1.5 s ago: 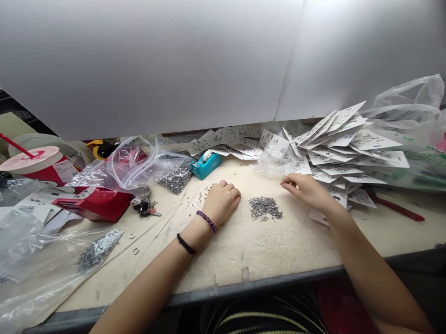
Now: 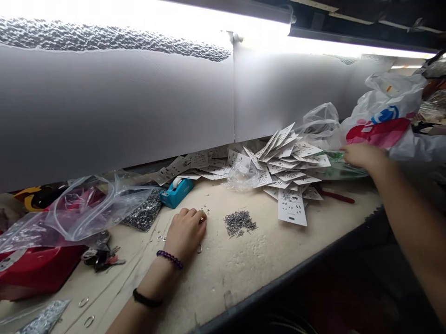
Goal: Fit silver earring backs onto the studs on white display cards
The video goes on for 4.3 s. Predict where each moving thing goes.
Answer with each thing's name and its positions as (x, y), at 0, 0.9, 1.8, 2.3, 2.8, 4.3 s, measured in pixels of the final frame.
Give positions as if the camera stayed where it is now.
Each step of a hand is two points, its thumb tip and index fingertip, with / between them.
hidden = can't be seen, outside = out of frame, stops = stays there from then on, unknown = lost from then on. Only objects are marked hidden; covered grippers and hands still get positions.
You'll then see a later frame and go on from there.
left hand: (205, 220)/(205, 221) (204, 211)/(207, 218) (201, 214)/(205, 211) unknown
right hand: (344, 145)/(341, 145) (208, 213)/(205, 211) (210, 216)/(212, 219) (216, 190)/(217, 196) (217, 187)/(221, 196) (196, 181)/(193, 173)

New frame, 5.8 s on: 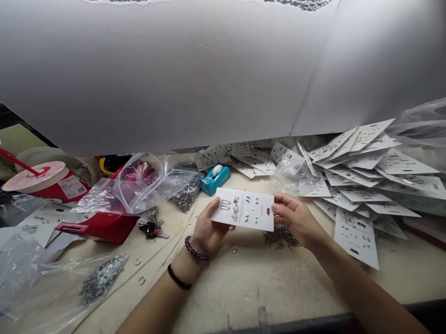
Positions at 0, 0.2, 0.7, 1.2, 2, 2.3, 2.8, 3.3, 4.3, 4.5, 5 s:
white earring display card: (243, 209) (245, 208) (251, 189) (266, 227) (227, 180) (227, 180) (230, 183) (246, 192) (248, 196) (244, 197) (229, 191)
left hand: (222, 198)/(231, 198) (223, 200)/(232, 198) (233, 202)/(238, 191) (258, 236)/(258, 233) (228, 196)/(228, 192) (228, 196)/(228, 193) (231, 197)/(231, 194) (245, 208)/(246, 205) (247, 212)/(248, 209) (248, 213)/(245, 207) (240, 209)/(236, 199)
right hand: (272, 204)/(266, 201) (272, 203)/(266, 202) (272, 205)/(270, 199) (282, 197)/(274, 194) (282, 214)/(283, 222) (281, 209)/(282, 217) (281, 208)/(282, 213) (265, 206)/(264, 211) (265, 204)/(264, 211) (260, 213)/(259, 217) (244, 214)/(242, 217)

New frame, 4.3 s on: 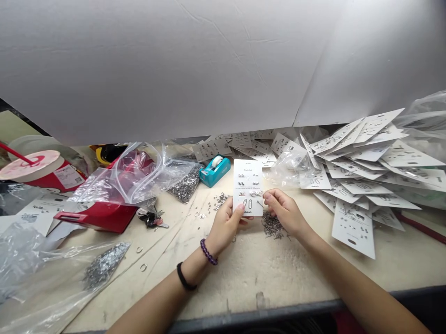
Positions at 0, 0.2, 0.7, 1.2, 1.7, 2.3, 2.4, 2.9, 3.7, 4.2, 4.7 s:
white earring display card: (247, 187) (244, 188) (228, 182) (197, 172) (211, 180) (225, 190) (226, 191) (226, 192) (231, 192) (233, 182) (228, 180)
left hand: (246, 203)/(247, 200) (247, 203)/(244, 198) (239, 199)/(235, 190) (207, 184)/(205, 185) (222, 194)/(220, 197) (233, 204)/(235, 203) (234, 204)/(234, 205) (234, 203)/(238, 202) (238, 205)/(242, 204) (233, 192)/(233, 185) (230, 187)/(230, 182)
right hand: (264, 195)/(263, 202) (259, 203)/(258, 208) (243, 204)/(241, 207) (249, 199)/(248, 203) (244, 207)/(243, 213) (239, 201)/(239, 207) (238, 201)/(237, 208) (236, 202)/(234, 206) (237, 207)/(238, 211) (263, 200)/(262, 205) (272, 206)/(271, 214)

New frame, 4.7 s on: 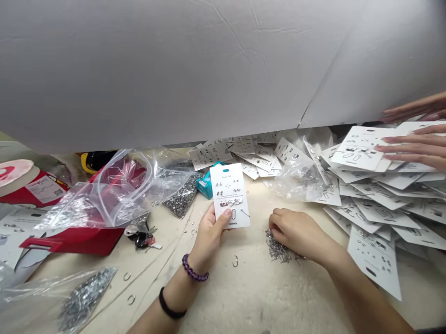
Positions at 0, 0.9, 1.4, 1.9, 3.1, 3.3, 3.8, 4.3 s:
white earring display card: (230, 196) (235, 200) (251, 201) (257, 206) (241, 198) stops
left hand: (233, 207)/(232, 198) (232, 212)/(234, 201) (249, 223)/(254, 208) (253, 230)/(257, 207) (237, 213)/(235, 199) stops
right hand: (279, 225)/(279, 234) (271, 220)/(267, 221) (263, 223)/(260, 224) (259, 224)/(256, 228) (274, 217)/(265, 214) (274, 213)/(265, 210) (272, 209)/(264, 210) (262, 219)/(257, 218)

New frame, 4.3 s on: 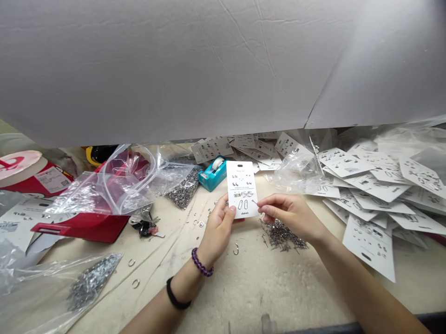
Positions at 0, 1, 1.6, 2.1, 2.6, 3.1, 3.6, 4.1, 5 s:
white earring display card: (242, 189) (244, 191) (247, 193) (248, 192) (249, 193) (254, 194) (256, 196) (257, 195) (225, 181)
left hand: (237, 203)/(237, 192) (240, 205)/(240, 194) (242, 207)/(243, 194) (244, 210)/(244, 196) (245, 211)/(245, 196) (249, 218)/(251, 197) (251, 219)/(253, 199) (250, 219)/(253, 199) (220, 194)/(221, 188)
right hand: (261, 208)/(256, 207) (255, 210)/(252, 210) (256, 211)/(253, 211) (255, 210)/(251, 205) (254, 210)/(253, 214) (252, 213)/(250, 218) (251, 214)/(249, 218) (252, 214)/(249, 218) (255, 209)/(251, 211)

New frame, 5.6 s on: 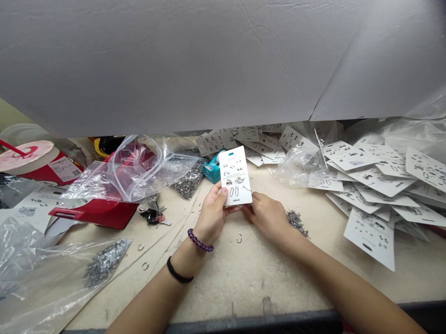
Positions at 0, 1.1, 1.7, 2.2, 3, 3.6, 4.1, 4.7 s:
white earring display card: (235, 176) (236, 201) (240, 197) (240, 192) (241, 192) (242, 191) (244, 193) (248, 201)
left hand: (228, 187)/(230, 181) (249, 208)/(246, 199) (251, 207)/(244, 200) (249, 206)/(246, 202) (252, 209)/(249, 200) (253, 208)/(251, 199) (253, 208)/(253, 204) (253, 213)/(254, 207)
right hand: (244, 205)/(245, 207) (252, 203)/(247, 205) (249, 206)/(245, 206) (252, 205)/(248, 207) (252, 201)/(249, 206) (252, 201)/(250, 206) (252, 206)/(248, 209) (253, 209)/(252, 216)

